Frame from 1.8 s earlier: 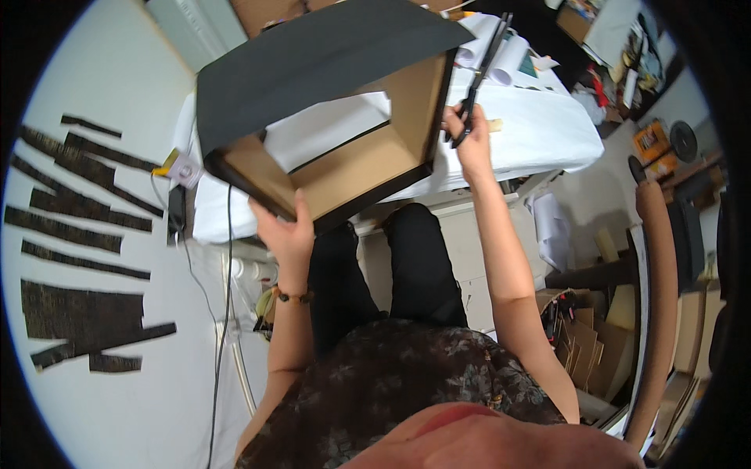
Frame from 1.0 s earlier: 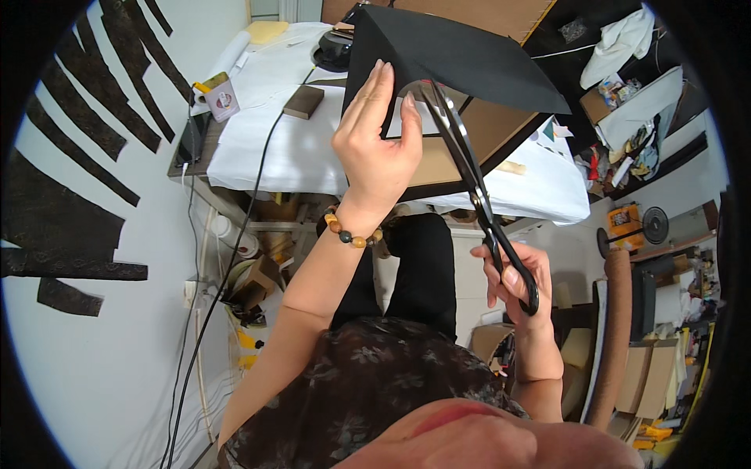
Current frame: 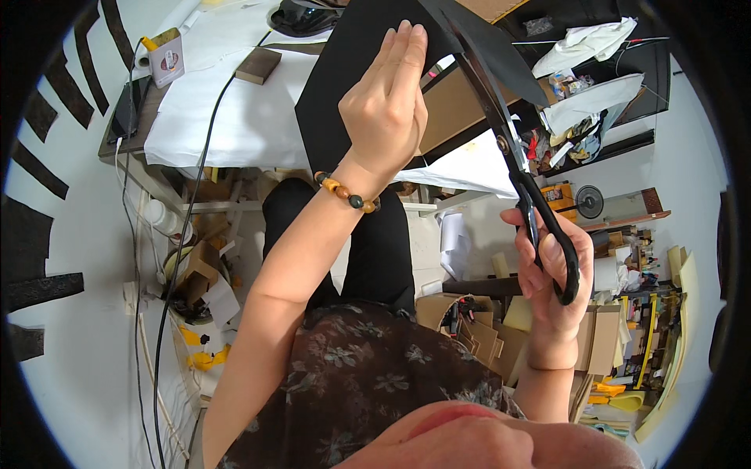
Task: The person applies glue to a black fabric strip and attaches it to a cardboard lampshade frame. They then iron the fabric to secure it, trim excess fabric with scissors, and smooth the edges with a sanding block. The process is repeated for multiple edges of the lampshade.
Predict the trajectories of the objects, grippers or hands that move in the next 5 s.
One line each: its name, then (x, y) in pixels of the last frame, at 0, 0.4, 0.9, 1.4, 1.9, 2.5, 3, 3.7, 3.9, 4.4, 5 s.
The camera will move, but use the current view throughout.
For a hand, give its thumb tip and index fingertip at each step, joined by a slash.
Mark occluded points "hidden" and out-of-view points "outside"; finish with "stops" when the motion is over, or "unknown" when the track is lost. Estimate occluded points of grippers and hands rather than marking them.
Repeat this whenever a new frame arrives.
black fabric-covered cardboard lampshade frame: (411, 82) (407, 84) (409, 86) (412, 80) (427, 75) (426, 61) (396, 61) (416, 39) stops
large black scissors: (510, 158) (508, 159) (511, 160) (512, 163) (603, 177) (533, 165) (525, 176) (504, 157) (503, 152) (497, 153) (499, 141)
left hand: (406, 66)/(422, 31) (406, 68)/(425, 30) (405, 70)/(426, 30) (404, 73)/(423, 32) (360, 16)/outside (463, 101)/(459, 83) (356, 47)/(356, 13) (434, 107)/(416, 47) (448, 84)/(435, 22) (418, 76)/(435, 30) (437, 57)/(448, 21)
right hand: (542, 234)/(510, 213) (533, 235)/(508, 215) (529, 237)/(510, 216) (531, 241)/(513, 221) (582, 207)/(569, 190) (512, 188)/(509, 182) (518, 221)/(504, 199) (511, 216)/(489, 186) (509, 209)/(487, 179) (505, 207)/(481, 179) (520, 207)/(496, 178)

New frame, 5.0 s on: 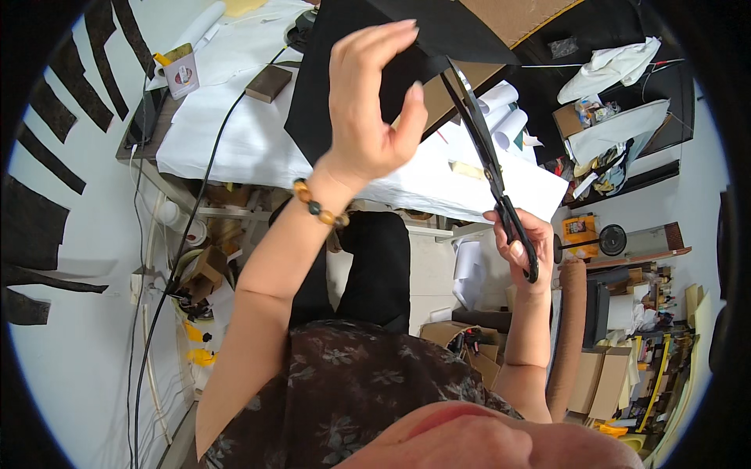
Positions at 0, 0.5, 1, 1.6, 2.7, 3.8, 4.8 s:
black fabric-covered cardboard lampshade frame: (387, 64) (379, 79) (371, 87) hidden (367, 95) (369, 72) (375, 74)
large black scissors: (493, 174) (499, 164) (509, 165) (518, 165) (536, 170) (436, 8) (432, 7)
left hand: (413, 81)/(418, 41) (432, 28)/(444, 20) (431, 25)/(437, 19) unknown
right hand: (509, 249)/(490, 214) (521, 239)/(502, 206) (528, 244)/(514, 207) (532, 243)/(525, 213) (545, 248)/(545, 218) outside outside

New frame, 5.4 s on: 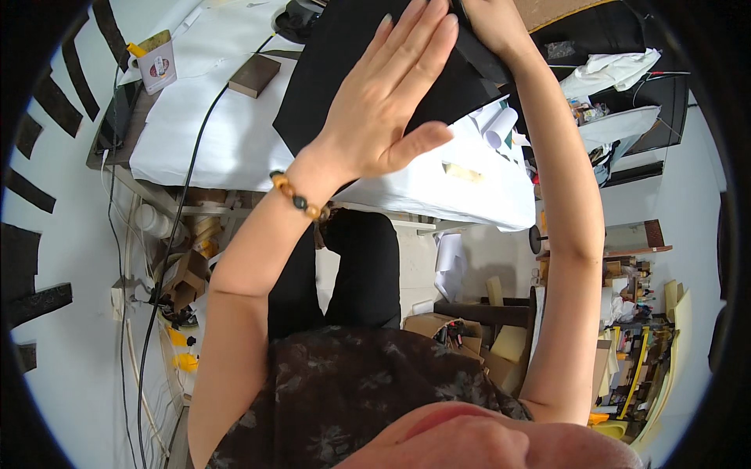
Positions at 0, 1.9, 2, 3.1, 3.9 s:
large black scissors: (458, 7) hidden hidden hidden outside
cream sanding block: (462, 171) (493, 203) (486, 206) (326, 45) (336, 51)
left hand: (451, 146)/(444, 33) (464, 205)/(470, 198) (463, 215)/(467, 205) (378, 54)/(373, 43) (381, 95)/(355, 73)

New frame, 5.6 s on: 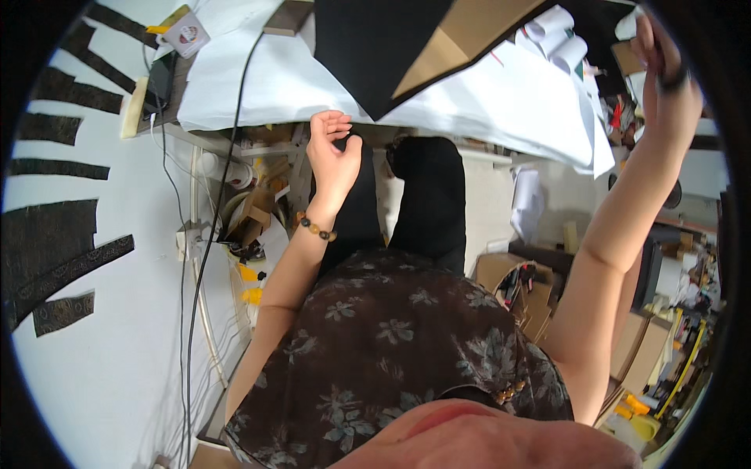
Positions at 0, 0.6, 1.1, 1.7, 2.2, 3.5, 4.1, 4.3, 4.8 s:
black fabric-covered cardboard lampshade frame: (408, 26) (408, 26) outside outside (451, 36) (413, 22) (386, 30) (383, 33) (379, 38)
large black scissors: hidden (411, 191) (561, 52) (562, 17) (529, 98) (516, 172) (515, 159) (520, 162) (532, 165)
left hand: (351, 132)/(341, 114) (335, 133)/(342, 127) (268, 49)/(258, 32) (303, 34)/(307, 30) outside outside (365, 13)/(382, 3) (367, 14)/(384, 2) (376, 13)/(387, 3)

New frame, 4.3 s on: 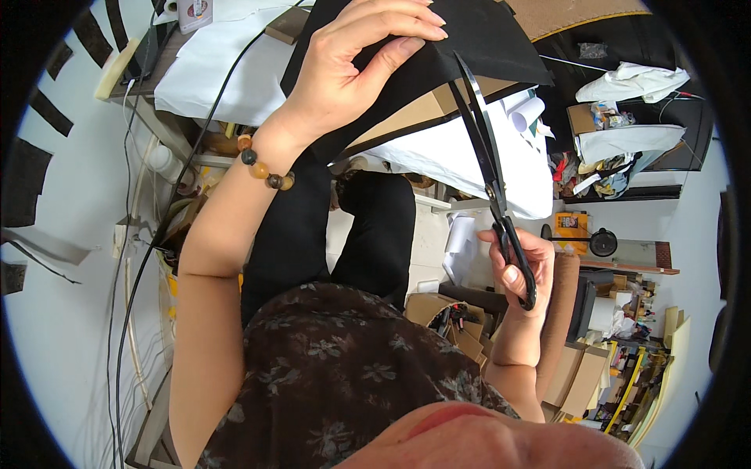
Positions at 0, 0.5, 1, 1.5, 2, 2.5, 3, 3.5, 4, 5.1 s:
black fabric-covered cardboard lampshade frame: (417, 59) (405, 62) (401, 62) (400, 65) (403, 63) (414, 58) (399, 59) (451, 53) (456, 68) (438, 51)
large black scissors: (495, 195) (507, 198) (512, 196) (516, 196) (517, 197) (605, 145) (497, 23) (584, 77) (562, 101) (534, 195)
left hand: (415, 38)/(436, 34) (425, 40)/(440, 35) (427, 38)/(441, 35) (432, 40)/(441, 36) (428, 40)/(440, 35) (288, 89)/(286, 78) (281, 123)/(316, 126) (349, 35)/(373, 23) (415, 75)/(433, 38) (490, 32)/(507, 32)
right hand: (501, 274)/(486, 232) (507, 286)/(502, 242) (502, 284)/(507, 245) (503, 282)/(509, 246) (506, 279)/(512, 244) (536, 194)/(563, 170) (487, 72)/(523, 54) (541, 73)/(551, 79) (527, 103)/(528, 108) (532, 279)/(524, 246)

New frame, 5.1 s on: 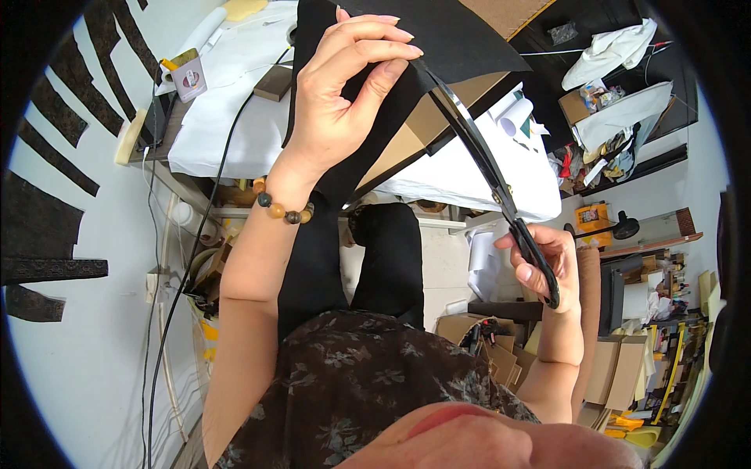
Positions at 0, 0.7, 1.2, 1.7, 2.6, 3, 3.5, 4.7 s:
large black scissors: (500, 193) (506, 193) (512, 195) (518, 199) (543, 210) (534, 202) (513, 205) (502, 213)
cream sanding block: (129, 137) (129, 137) (129, 137) (129, 137) (129, 137) (129, 137) (138, 126) outside
left hand: (402, 62)/(416, 56) (401, 62)/(417, 56) (404, 59)/(414, 49) (408, 60)/(417, 51) (401, 57)/(412, 45) (217, 105)/(205, 92) (128, 146)/(124, 140) outside
right hand: (512, 273)/(503, 244) (514, 273)/(508, 243) (522, 275)/(513, 245) (528, 284)/(523, 255) (533, 283)/(536, 258) (516, 265)/(508, 232) (498, 249)/(487, 227) (489, 251)/(477, 231)

